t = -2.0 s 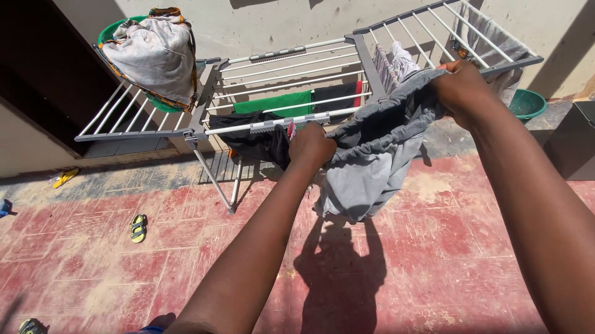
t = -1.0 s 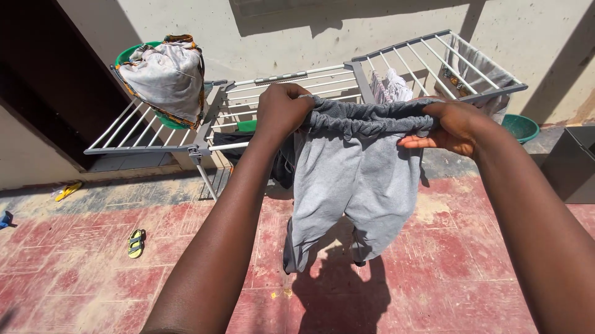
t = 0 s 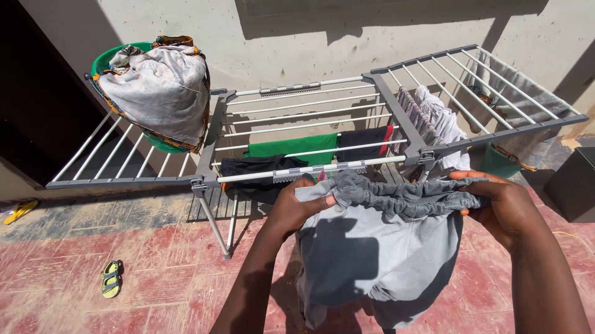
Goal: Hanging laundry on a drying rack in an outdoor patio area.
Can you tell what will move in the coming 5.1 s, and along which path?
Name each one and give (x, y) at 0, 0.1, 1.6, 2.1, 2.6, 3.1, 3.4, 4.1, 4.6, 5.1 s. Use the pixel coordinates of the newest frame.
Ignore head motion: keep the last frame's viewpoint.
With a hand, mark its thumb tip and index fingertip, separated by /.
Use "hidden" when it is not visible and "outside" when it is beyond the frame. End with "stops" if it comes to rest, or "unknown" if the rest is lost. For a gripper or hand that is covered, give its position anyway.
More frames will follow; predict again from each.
grey sweatpants: (381, 241) (359, 232) (555, 209) outside outside (566, 63) (516, 110) (525, 109) (513, 117) (500, 123)
left hand: (333, 204)/(319, 198) (316, 193)/(301, 193) (490, 167)/(477, 170) (550, 141)/(512, 136) (548, 84)/(532, 71) (529, 24)/(513, 25) (470, 67)/(445, 71) (485, 80)/(467, 89) (476, 100)/(445, 106) (482, 101)/(460, 109)
right hand: (472, 184)/(457, 176) (447, 183)/(434, 175) outside outside outside outside (548, 50)/(553, 48) (556, 67)/(548, 66) (537, 81)/(531, 75) (503, 106)/(496, 101)

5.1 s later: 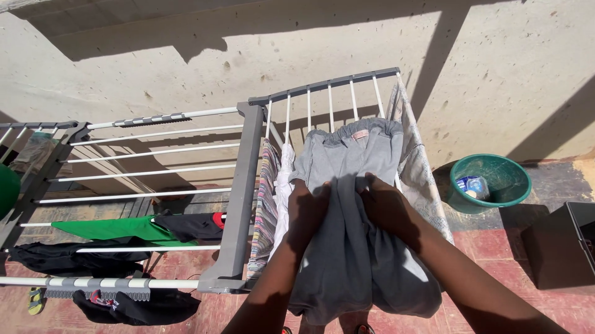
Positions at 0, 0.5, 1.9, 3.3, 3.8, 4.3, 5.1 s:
grey sweatpants: (353, 221) (352, 228) (353, 226) (322, 212) (333, 216) (339, 211) (338, 218)
left hand: (328, 184)/(307, 187) (334, 205)/(306, 187) (328, 265)/(294, 217) (349, 211)/(357, 189) (375, 201)/(378, 189) (374, 210)/(371, 203) (342, 189)/(341, 188)
right hand: (360, 193)/(364, 176) (369, 181)/(368, 184) (481, 329)/(480, 329) (373, 223)/(374, 204) (373, 219)/(389, 211) (377, 223)/(372, 224) (384, 255)/(387, 257)

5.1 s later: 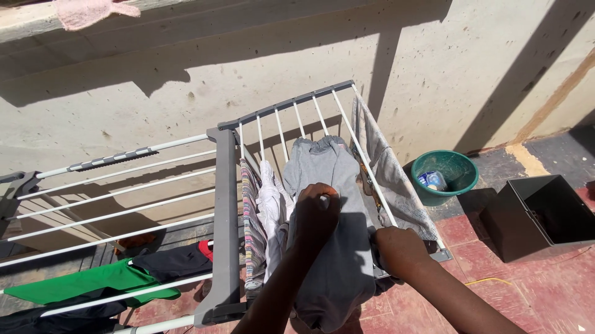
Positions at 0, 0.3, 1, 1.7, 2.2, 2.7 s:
grey sweatpants: (335, 227) (329, 229) (340, 228) (351, 275) (354, 282) (367, 226)
left hand: (336, 197)/(334, 196) (298, 256)/(269, 240) (319, 292)/(297, 263) outside (331, 291)/(304, 274) (287, 197)/(306, 210)
right hand: (383, 255)/(386, 257) (379, 236)/(379, 227) (314, 325)/(348, 308) outside outside/(391, 307) (405, 215)/(401, 173)

